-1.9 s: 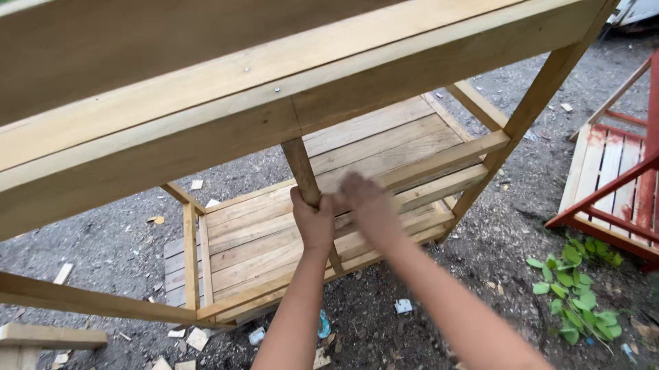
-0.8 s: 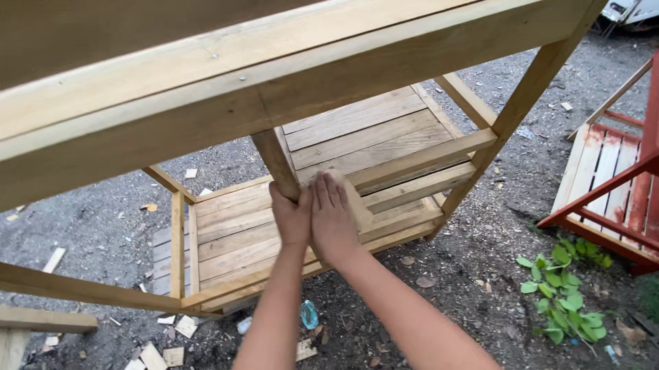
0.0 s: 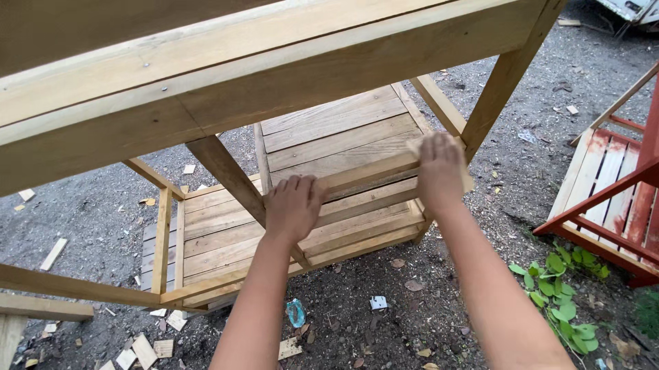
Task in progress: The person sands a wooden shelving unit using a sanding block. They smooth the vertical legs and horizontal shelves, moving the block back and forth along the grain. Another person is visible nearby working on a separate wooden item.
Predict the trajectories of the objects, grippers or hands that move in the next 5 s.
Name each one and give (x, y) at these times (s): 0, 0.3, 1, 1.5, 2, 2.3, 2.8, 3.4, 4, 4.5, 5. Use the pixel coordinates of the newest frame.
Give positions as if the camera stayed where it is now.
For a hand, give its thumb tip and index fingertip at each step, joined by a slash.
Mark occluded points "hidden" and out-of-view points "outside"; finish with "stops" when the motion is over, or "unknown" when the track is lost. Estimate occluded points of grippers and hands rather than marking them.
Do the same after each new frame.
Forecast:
folded tan and black sandpaper: (445, 164) (379, 184) (409, 178) (389, 182) (426, 169) (413, 170) (422, 162) (425, 166) (444, 169) (433, 172) (418, 175)
left hand: (325, 190)/(310, 181) (320, 178)/(308, 191) (333, 189)/(307, 190) (338, 190)/(313, 188) (341, 189)/(316, 189) (335, 192)/(310, 191) (316, 204)/(299, 192) (302, 203)/(295, 191) (298, 200)/(297, 188) (295, 198)/(294, 187) (293, 198)/(295, 186)
right hand: (414, 171)/(411, 140) (375, 183)/(366, 155) (386, 182)/(380, 147) (358, 187)/(358, 158) (407, 187)/(401, 150) (394, 173)/(390, 156) (388, 183)/(392, 166) (401, 174)/(384, 160) (405, 167)/(403, 148) (401, 173)/(395, 158) (387, 175)/(373, 152)

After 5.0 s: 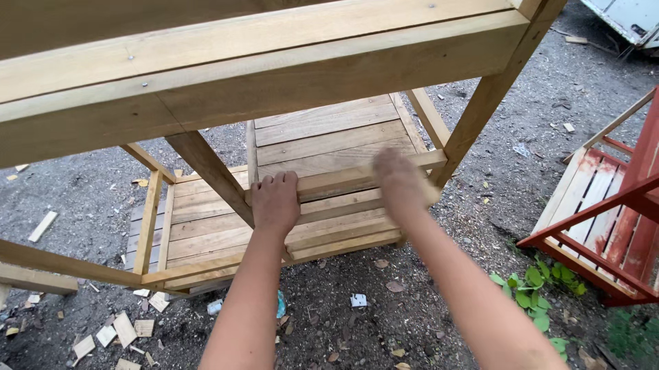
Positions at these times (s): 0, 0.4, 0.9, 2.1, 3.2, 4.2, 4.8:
folded tan and black sandpaper: (414, 183) (365, 190) (359, 193) (420, 182) (395, 186) (357, 196) (408, 187)
left hand: (289, 194)/(292, 183) (290, 193)/(292, 183) (289, 193)/(292, 182) (266, 181)/(239, 170) (277, 182)/(250, 166) stops
right hand: (384, 179)/(372, 156) (364, 192)/(349, 164) (357, 191)/(351, 164) (386, 172)/(391, 155) (369, 186)/(361, 163) (341, 189)/(342, 164) (380, 186)/(383, 160)

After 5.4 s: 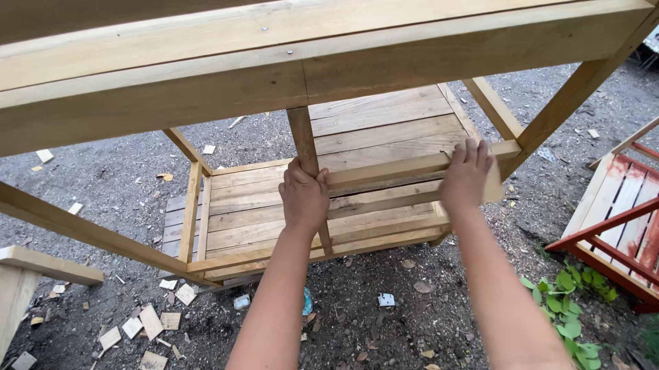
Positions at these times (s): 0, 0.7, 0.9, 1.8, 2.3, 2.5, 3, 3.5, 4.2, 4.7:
folded tan and black sandpaper: (482, 175) (484, 175) (388, 193) (353, 192) (442, 188) (454, 187) (483, 177) (385, 193) (412, 192) (418, 195)
left hand: (325, 172)/(298, 157) (316, 172)/(286, 158) (315, 171)/(286, 158) (315, 171)/(286, 158) (320, 172)/(292, 158) (322, 170)/(296, 158) (324, 173)/(299, 158) (322, 173)/(296, 158) (341, 209)/(336, 175) (367, 198)/(359, 163)
right hand: (439, 178)/(443, 152) (447, 172)/(454, 141) (368, 177)/(379, 152) (341, 199)/(334, 172) (409, 178)/(404, 148) (420, 171)/(432, 144) (444, 165)/(444, 142) (372, 190)/(355, 165) (402, 190)/(378, 163) (410, 187)/(409, 156)

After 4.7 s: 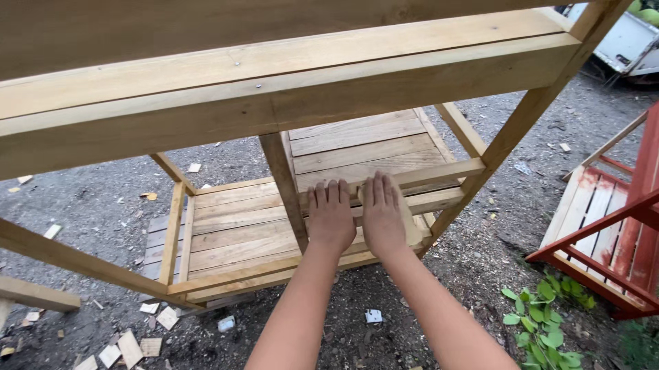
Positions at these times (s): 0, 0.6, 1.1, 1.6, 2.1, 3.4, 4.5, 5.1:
folded tan and black sandpaper: (397, 210) (391, 203) (388, 207) (419, 203) (475, 191) (458, 190) (374, 218) (403, 160)
left hand: (348, 213)/(340, 181) (347, 196)/(344, 183) (344, 195)/(341, 186) (348, 196)/(338, 187) (347, 199)/(338, 189) (287, 192)/(263, 178) (347, 194)/(333, 183) (310, 193)/(288, 185)
right hand: (390, 202)/(388, 172) (377, 199)/(372, 172) (381, 196)/(379, 170) (402, 195)/(400, 171) (437, 186)/(431, 168) (418, 182)/(416, 160) (374, 199)/(356, 199) (401, 189)/(391, 156)

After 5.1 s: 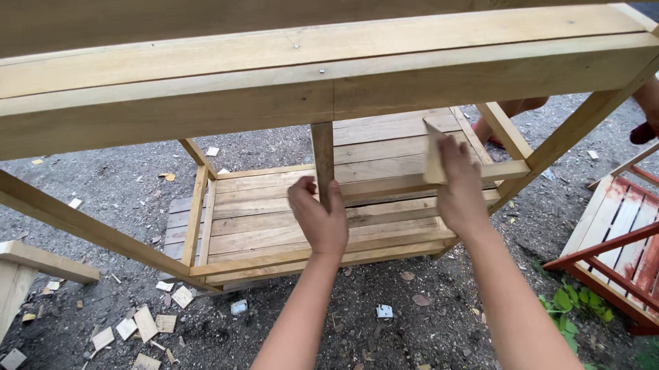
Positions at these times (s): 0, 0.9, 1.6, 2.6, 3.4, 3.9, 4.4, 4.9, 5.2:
folded tan and black sandpaper: (437, 156) (355, 197) (351, 206) (402, 188) (379, 192) (387, 192) (314, 205) (381, 197) (318, 205)
left hand: (339, 184)/(317, 175) (335, 184)/(324, 161) (327, 188)/(319, 159) (310, 166)/(306, 159) (244, 168)/(268, 165) (245, 172)/(269, 166) (248, 171)/(270, 162) (252, 174)/(268, 159) (245, 171)/(270, 167)
right hand: (432, 187)/(423, 152) (359, 204)/(341, 182) (343, 205)/(347, 195) (389, 184)/(385, 170) (357, 185)/(362, 180) (366, 184)/(364, 176) (311, 197)/(319, 191) (360, 187)/(369, 188) (314, 191)/(321, 186)

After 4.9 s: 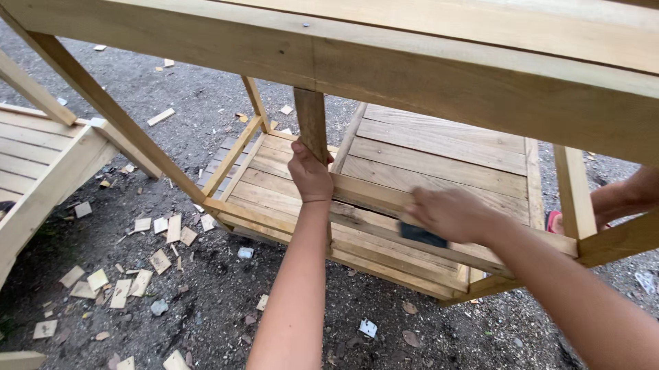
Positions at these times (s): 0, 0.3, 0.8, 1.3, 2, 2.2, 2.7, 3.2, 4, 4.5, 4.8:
folded tan and black sandpaper: (421, 226) (350, 204) (393, 219) (446, 233) (460, 242) (408, 228) (492, 252) (449, 223) (567, 232) (501, 244) (502, 248)
left hand: (295, 146)/(321, 139) (290, 141)/(320, 147) (290, 146)/(318, 141) (292, 146)/(322, 145) (295, 150)/(324, 148) (295, 149)/(321, 147) (297, 151)/(313, 152) (397, 180)/(382, 192) (406, 191)/(387, 209) (412, 191)/(394, 205) (421, 210)/(417, 195)
right hand: (401, 206)/(414, 210) (350, 189)/(363, 186) (379, 202)/(389, 200) (423, 216)/(433, 206) (427, 224)/(447, 220) (386, 218)/(413, 210) (454, 223)/(475, 225) (429, 209)/(440, 180) (513, 225)/(540, 197) (468, 249)/(500, 212) (491, 274)/(489, 245)

